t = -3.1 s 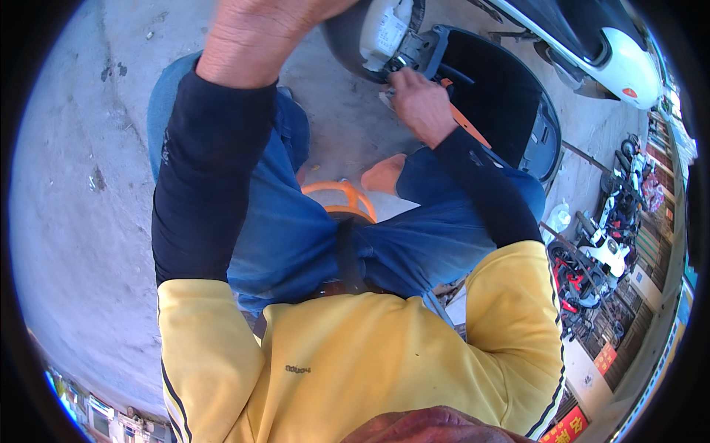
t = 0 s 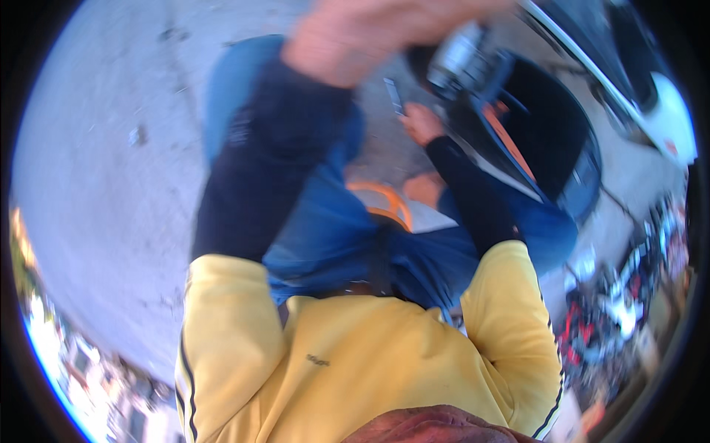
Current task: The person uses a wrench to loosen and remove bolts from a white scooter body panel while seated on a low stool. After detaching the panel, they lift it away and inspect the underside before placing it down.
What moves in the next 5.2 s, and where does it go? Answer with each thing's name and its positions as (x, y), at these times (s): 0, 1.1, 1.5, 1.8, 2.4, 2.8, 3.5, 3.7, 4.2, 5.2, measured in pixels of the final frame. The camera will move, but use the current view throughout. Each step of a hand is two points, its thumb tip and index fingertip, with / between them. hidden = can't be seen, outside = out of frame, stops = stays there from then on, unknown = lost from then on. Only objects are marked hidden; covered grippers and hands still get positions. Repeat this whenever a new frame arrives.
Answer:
L-shaped metal socket wrench: (395, 97) (479, 142) (509, 108) (543, 90) (526, 84) (532, 89) (524, 90) (519, 96) (510, 71) (485, 72)
black scooter seat with white underside: (449, 39) hidden outside outside outside hidden hidden hidden hidden (472, 38)
right hand: (403, 118)/(406, 116) (488, 142)/(492, 128) (550, 106)/(534, 114) (565, 96)/(566, 105) (556, 92)/(550, 99) (550, 90)/(540, 93) (531, 92)/(524, 89) (528, 93)/(525, 94) (525, 77)/(518, 80) (484, 65)/(489, 71)

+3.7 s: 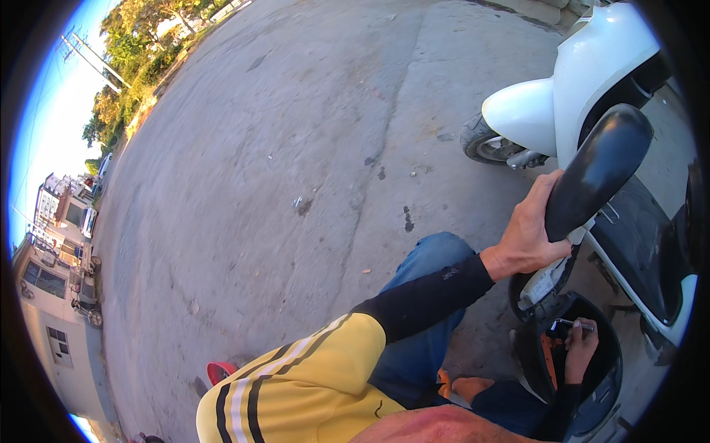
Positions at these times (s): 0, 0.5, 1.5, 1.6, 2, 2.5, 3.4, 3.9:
L-shaped metal socket wrench: (572, 323) (572, 305) (559, 306) (558, 305) (558, 301) (559, 302) (532, 320) (535, 318)
black scooter seat with white underside: (586, 188) (571, 182) (547, 276) (545, 275) (545, 277) (544, 277) (544, 280) (538, 278)
left hand: (563, 238)/(566, 170) (557, 225)/(553, 165) (569, 238)/(583, 196) (570, 236)/(583, 193) (576, 238)/(585, 191) (574, 240)/(585, 196) (574, 244)/(586, 200) (575, 234)/(577, 193)
right hand: (578, 321)/(577, 323) (580, 309)/(575, 311) (560, 300)/(562, 306) (560, 298)/(562, 307) (564, 289)/(562, 299) (560, 294)/(560, 300) (517, 337)/(520, 331) (524, 327)/(533, 323)

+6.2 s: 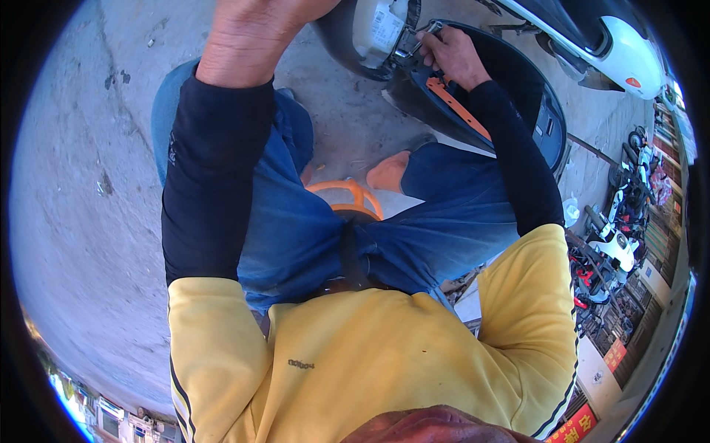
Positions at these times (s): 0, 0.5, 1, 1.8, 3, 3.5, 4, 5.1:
L-shaped metal socket wrench: (420, 41) (399, 70) (399, 65) (427, 45) (421, 39) (401, 62) (397, 71) (421, 39)
black scooter seat with white underside: hidden (367, 21) (359, 23) (363, 21) (358, 20) (365, 17) (349, 20) (360, 19)
right hand: (420, 35)/(424, 47) (400, 96)/(396, 85) (404, 91)/(400, 81) (427, 41)/(424, 47) (418, 40)/(425, 46) (402, 80)/(400, 73) (402, 92)/(399, 85) (422, 27)/(428, 40)

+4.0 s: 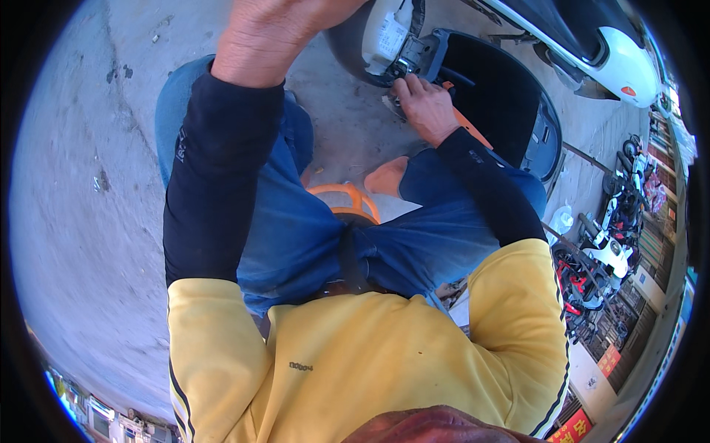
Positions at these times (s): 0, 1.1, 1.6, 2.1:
L-shaped metal socket wrench: (399, 78) (424, 48) stops
black scooter seat with white underside: (371, 24) (383, 24) stops
right hand: (404, 99)/(401, 91) (426, 35)/(430, 48) (420, 29)/(425, 42) (421, 52)/(425, 54)

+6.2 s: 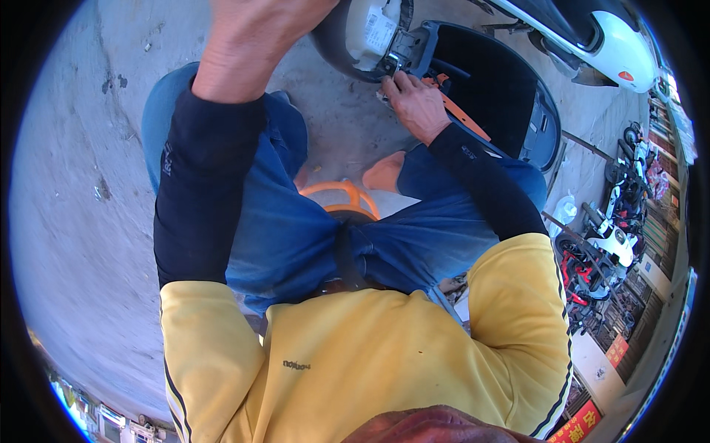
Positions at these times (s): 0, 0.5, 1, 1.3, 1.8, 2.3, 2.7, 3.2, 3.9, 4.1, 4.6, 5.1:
L-shaped metal socket wrench: (393, 74) (423, 50) (421, 42) (421, 42) (412, 39) (421, 47) (422, 41) (412, 46) (394, 77) (391, 80) (420, 45) (416, 39)
black scooter seat with white underside: (355, 21) (382, 23) (397, 39) (392, 47) (387, 53) (376, 59) (380, 59) (369, 62) (375, 51) stops
right hand: (395, 95)/(391, 83) (418, 51)/(418, 52) (415, 44)/(417, 51) (419, 33)/(416, 43) (410, 21)/(409, 33) (416, 47)/(414, 53) (421, 37)/(415, 45) (405, 48)/(409, 52) (395, 95)/(394, 85) (392, 97)/(391, 90) (419, 39)/(419, 51) (415, 24)/(412, 37)

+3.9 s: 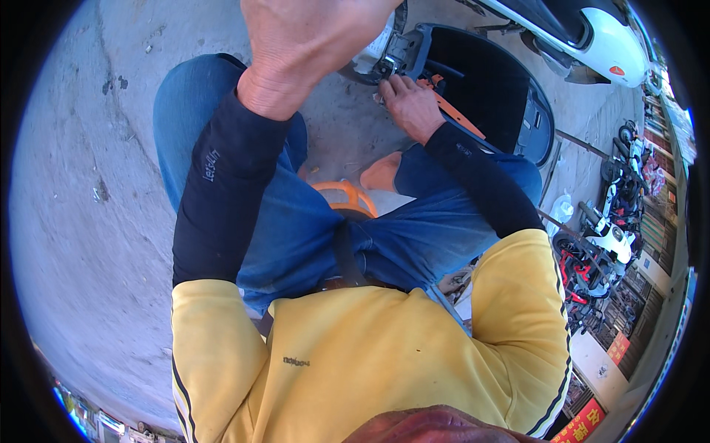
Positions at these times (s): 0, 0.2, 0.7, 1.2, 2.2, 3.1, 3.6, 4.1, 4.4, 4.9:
L-shaped metal socket wrench: (389, 78) (386, 81) (415, 47) (410, 41) (391, 77) (413, 53) (413, 39) (399, 66) (389, 73) (381, 73)
black scooter seat with white underside: (373, 47) (370, 48) (375, 45) (371, 44) (371, 45) (368, 43) (371, 41) (369, 41) outside outside
right hand: (391, 96)/(389, 86) (388, 97)/(387, 90) (413, 41)/(413, 52) (409, 27)/(406, 39) (392, 99)/(388, 86) (409, 54)/(411, 56) (411, 32)/(406, 40) (401, 71)/(397, 66) (388, 102)/(384, 90) (382, 85)/(383, 74)

